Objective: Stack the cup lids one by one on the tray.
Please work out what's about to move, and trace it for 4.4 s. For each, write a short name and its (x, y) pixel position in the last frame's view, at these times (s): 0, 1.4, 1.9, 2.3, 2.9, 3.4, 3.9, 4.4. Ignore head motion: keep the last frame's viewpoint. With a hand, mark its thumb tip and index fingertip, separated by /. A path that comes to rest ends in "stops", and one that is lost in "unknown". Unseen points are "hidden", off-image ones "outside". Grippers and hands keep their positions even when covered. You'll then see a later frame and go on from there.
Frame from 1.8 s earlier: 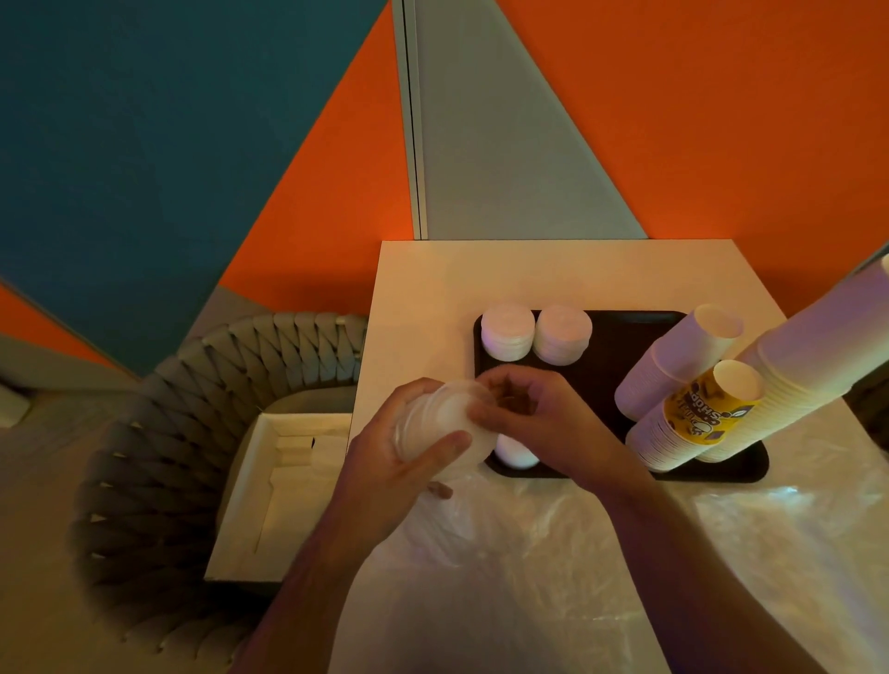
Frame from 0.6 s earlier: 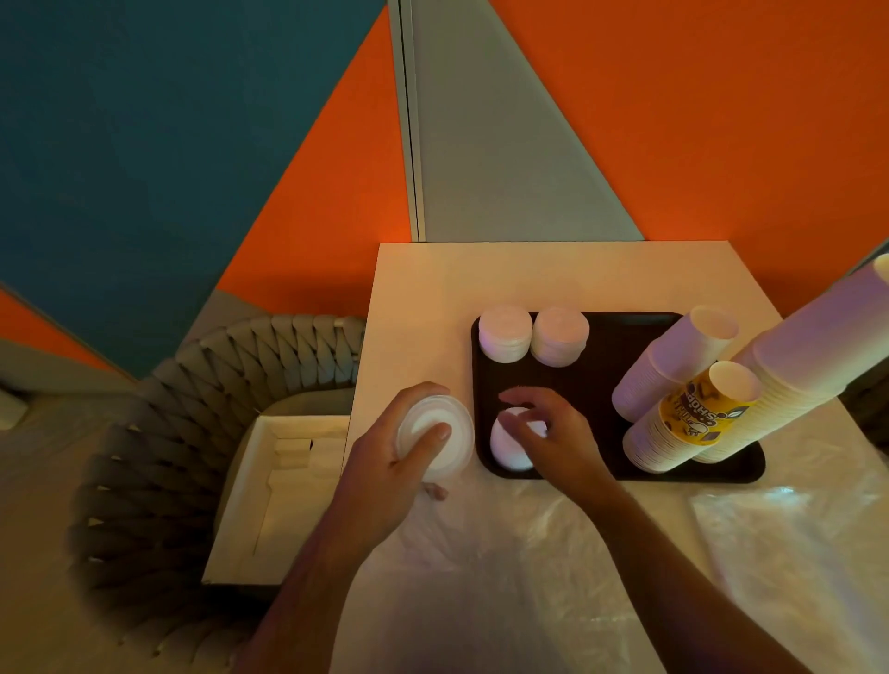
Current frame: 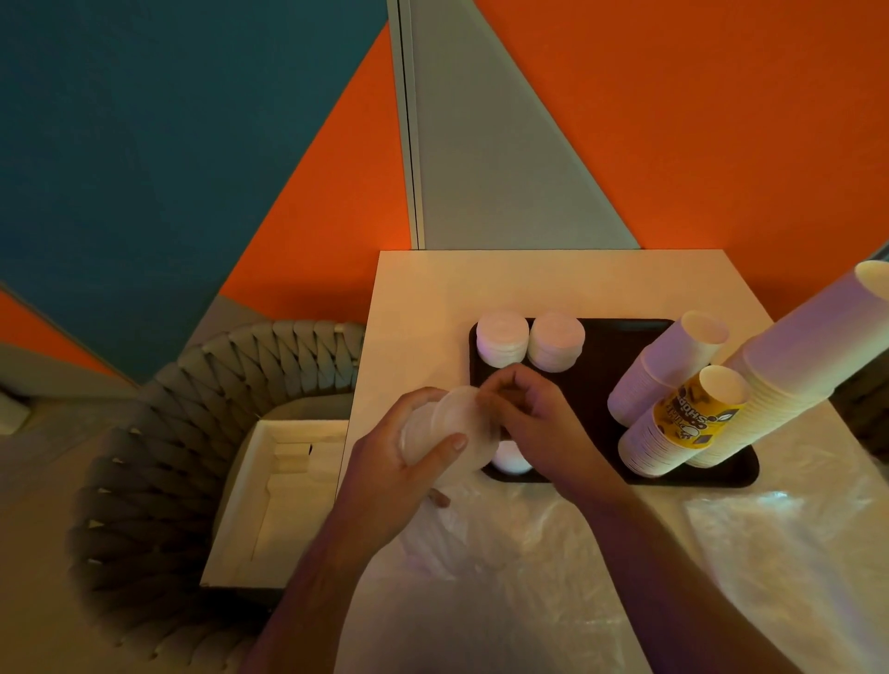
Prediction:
translucent cup lid: (465, 425) (510, 434) (510, 437) hidden hidden hidden hidden hidden
translucent cup lid: hidden hidden hidden hidden (456, 425) (513, 391) (510, 433) (506, 437)
clear plastic bag: (439, 535) (416, 528) (413, 532) (423, 534) (444, 526) (430, 522) stops
left hand: (462, 433)/(449, 391) (429, 431)/(413, 393) (434, 437)/(416, 395) (447, 435)/(434, 395) (475, 438)/(451, 389) (443, 433)/(434, 397) stops
right hand: (479, 395)/(478, 401) (499, 462)/(500, 423) (494, 442)/(499, 413) (455, 423)/(454, 421) (474, 418)/(469, 411) (519, 404)/(501, 387) (500, 459)/(497, 423) (475, 422)/(472, 408)

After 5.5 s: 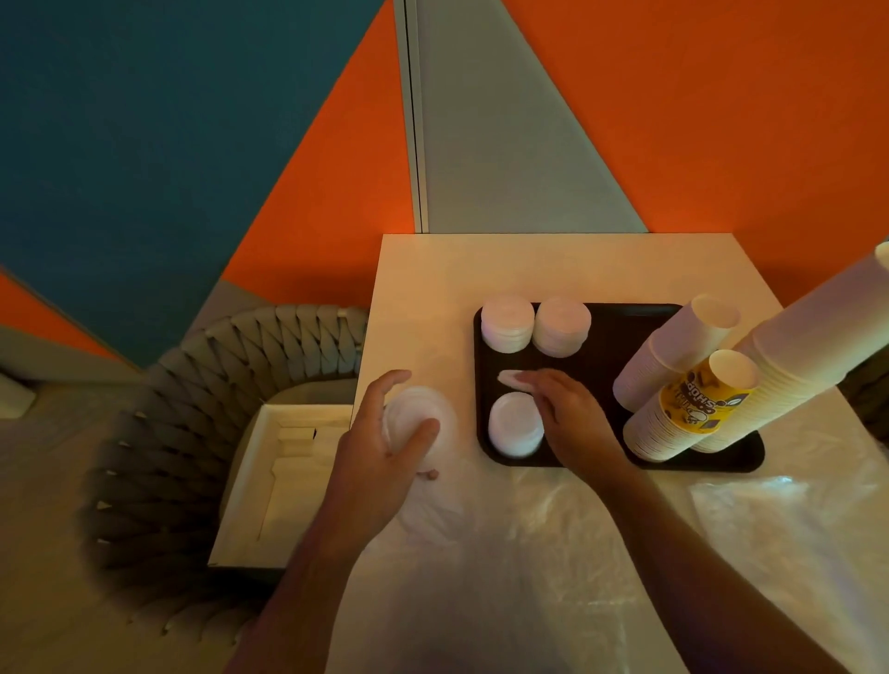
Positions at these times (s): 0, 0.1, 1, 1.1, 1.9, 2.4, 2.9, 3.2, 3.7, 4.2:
pile of white cup lids: (515, 425) (515, 425) (515, 425) (515, 425) (515, 425) (513, 425) (505, 361) stops
translucent cup lid: (518, 379) (514, 403) (515, 415) (516, 416) (518, 417) hidden hidden hidden hidden hidden
translucent cup lid: hidden hidden hidden hidden (508, 373) (518, 414) hidden hidden hidden hidden
clear plastic bag: (432, 500) (430, 497) (427, 496) (427, 497) (425, 486) (424, 488) (422, 484) (423, 479) (458, 402) (487, 462)
left hand: (432, 417)/(410, 366) (430, 417)/(406, 365) (439, 416)/(426, 386) (441, 417)/(424, 386) (433, 418)/(430, 400) (430, 419)/(432, 408) (425, 422)/(429, 410) (426, 416)/(428, 401) (385, 359)/(385, 339) (464, 418)/(466, 424)
right hand: (532, 392)/(513, 374) (523, 418)/(510, 395) (511, 433)/(511, 403) (508, 434)/(510, 404) (522, 380)/(515, 363) (516, 454)/(511, 416) (522, 387)/(510, 351) (526, 380)/(508, 342) (503, 408)/(472, 413) (547, 434)/(540, 447)

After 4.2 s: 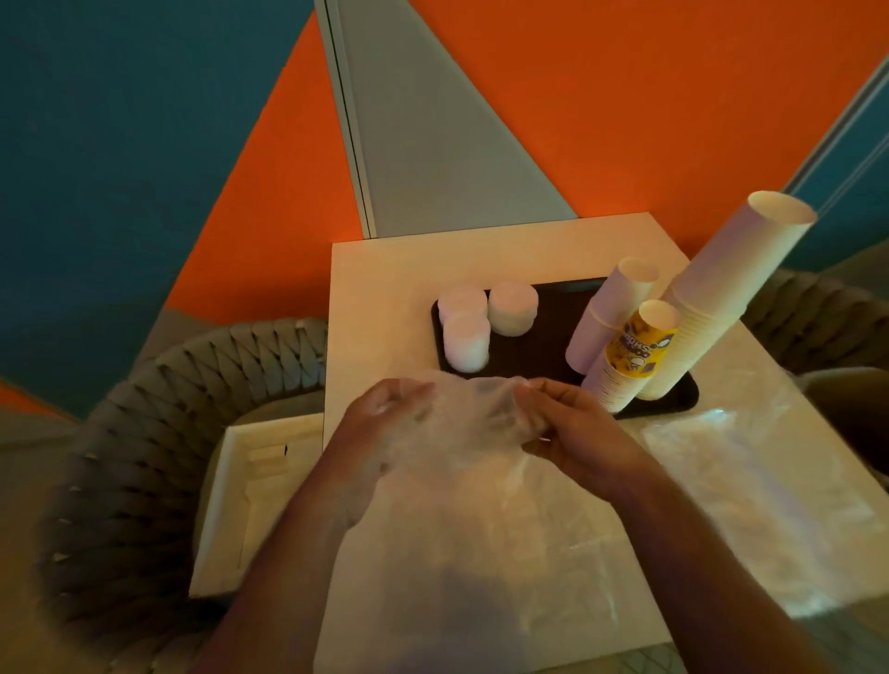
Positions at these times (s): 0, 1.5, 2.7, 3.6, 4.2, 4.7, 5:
clear plastic bag: (461, 420) (540, 434) (566, 410) (563, 402) (531, 469) (522, 516) (527, 525)
left hand: (436, 379)/(438, 389) (530, 363)/(532, 371) (574, 420)/(509, 397) (515, 524)/(515, 401) (506, 582)/(487, 469) (515, 582)/(491, 500) (537, 560)/(532, 506)
right hand: (512, 389)/(507, 400) (743, 426)/(717, 351) (771, 403)/(719, 362) (785, 543)/(725, 355) (658, 479)/(658, 423) (630, 531)/(609, 502) (614, 539)/(595, 496)

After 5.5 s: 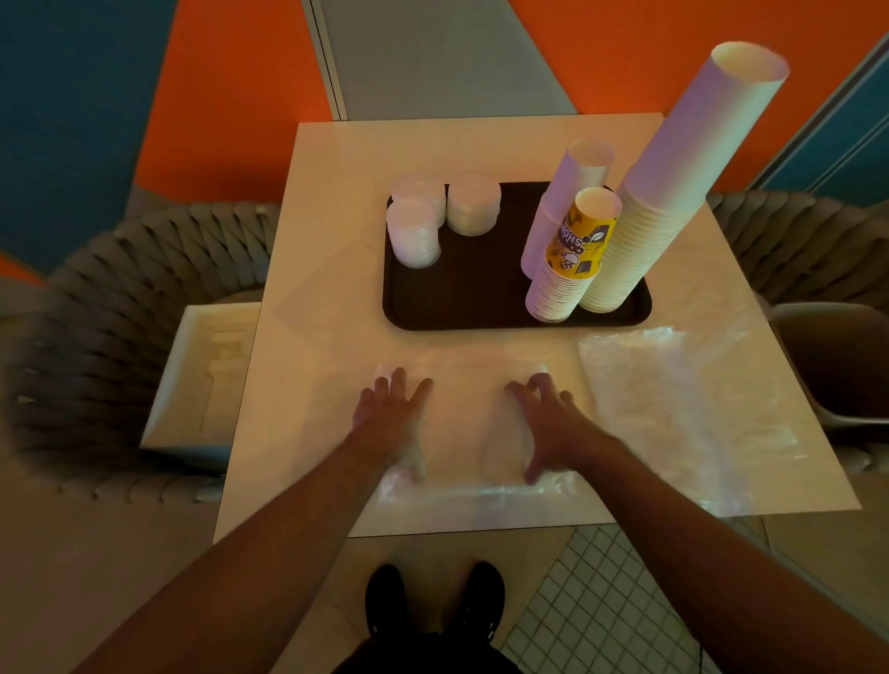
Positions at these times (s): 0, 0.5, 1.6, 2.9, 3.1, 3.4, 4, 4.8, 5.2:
sleeved stack of white cup lids: hidden hidden hidden (244, 338) (239, 332) (189, 290) (236, 246) (406, 222) (425, 201)
clear plastic lid sleeve: hidden hidden hidden (244, 338) (239, 332) (187, 283) (238, 231) (402, 212) (405, 201)
left hand: (418, 476)/(428, 374) (422, 433)/(418, 385) (203, 377)/(201, 363) (257, 343)/(240, 324) (248, 331)/(221, 320) (179, 289)/(176, 280) (190, 232)/(218, 227) (386, 255)/(373, 257) (338, 212)/(358, 238)
right hand: (525, 487)/(510, 387) (524, 482)/(509, 394) (289, 305)/(285, 289) (273, 270)/(280, 237) (277, 272)/(282, 239) (247, 267)/(269, 241) (211, 236)/(228, 240) (393, 207)/(385, 222) (444, 163)/(399, 187)

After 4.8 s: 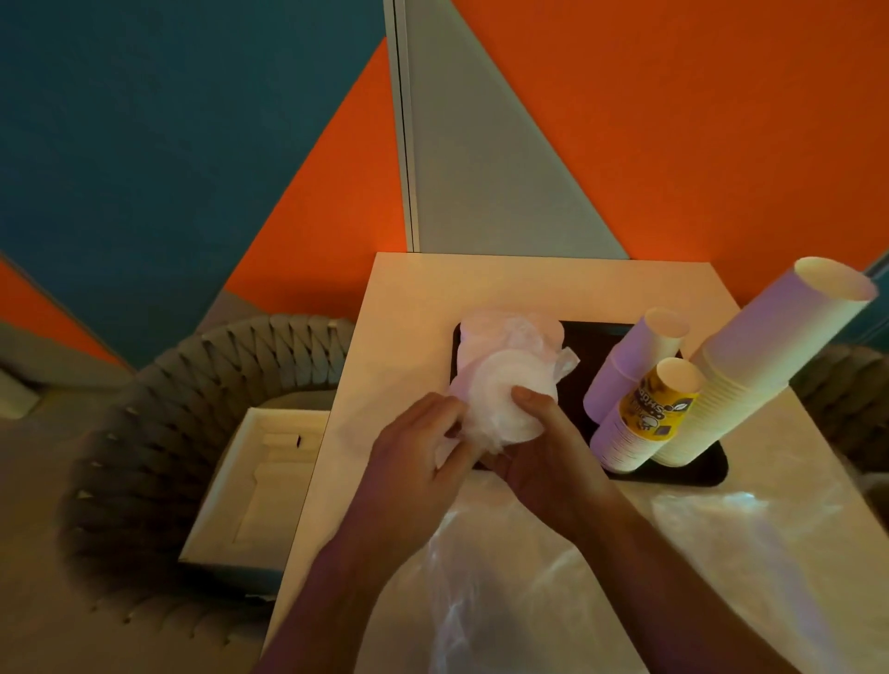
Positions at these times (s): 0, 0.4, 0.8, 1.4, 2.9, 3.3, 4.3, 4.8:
sleeved stack of white cup lids: (506, 395) (523, 374) (513, 355) (495, 347) (480, 335) (432, 350) (372, 348) (402, 390)
clear plastic lid sleeve: (506, 389) (513, 383) (497, 374) (472, 376) (458, 393) (426, 430) (415, 439) (382, 461)
left hand: (490, 431)/(478, 433) (461, 402)/(471, 420) (476, 429)/(465, 440) (426, 394)/(438, 376) (424, 404)/(437, 388) (426, 334)/(411, 292) (366, 325)/(384, 313) (421, 384)/(402, 342)
right hand: (504, 391)/(476, 381) (548, 348)/(493, 351) (531, 328)/(484, 332) (518, 328)/(471, 323) (508, 316)/(454, 309) (431, 352)/(429, 331) (476, 391)/(468, 367) (449, 377)/(448, 375)

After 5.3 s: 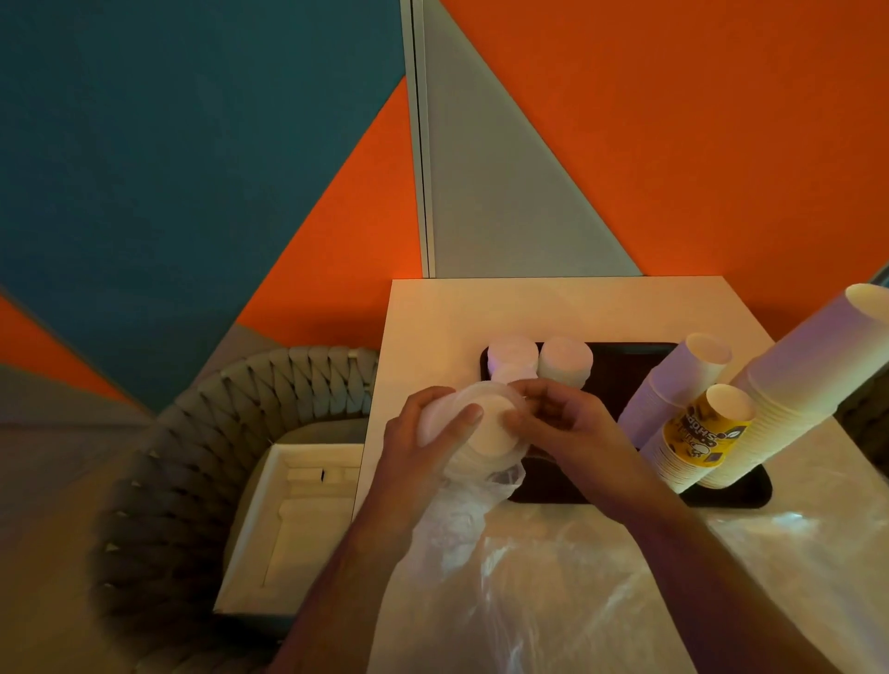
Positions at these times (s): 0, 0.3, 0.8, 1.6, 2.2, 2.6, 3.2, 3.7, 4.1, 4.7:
sleeved stack of white cup lids: (463, 432) (441, 428) (433, 441) (406, 459) (407, 476) (431, 468) (454, 455) (464, 458) stops
clear plastic lid sleeve: (456, 511) (455, 503) (443, 510) (405, 531) (390, 557) (429, 545) (468, 528) (474, 533) (461, 537) (459, 547)
clear cup lid: (489, 421) (537, 391) (548, 468) hidden hidden (550, 470) (550, 470) hidden hidden hidden
clear cup lid: hidden hidden hidden hidden (378, 475) (543, 430) (551, 461) (547, 475) stops
left hand: (487, 400)/(460, 381) (446, 404)/(431, 379) (439, 417)/(421, 392) (434, 447)/(416, 409) (431, 461)/(419, 427) (442, 445)/(433, 417) (456, 440)/(453, 413) (469, 448)/(459, 412) (480, 452)/(466, 411) (500, 464)/(470, 418)
right hand: (509, 412)/(499, 399) (555, 392)/(548, 384) (544, 489)/(542, 471) (454, 445)/(454, 442) (453, 462)/(461, 424) (575, 423)/(561, 417) (552, 497)/(544, 469) (546, 446)/(537, 438) (497, 434)/(495, 431) (514, 449)/(507, 432)

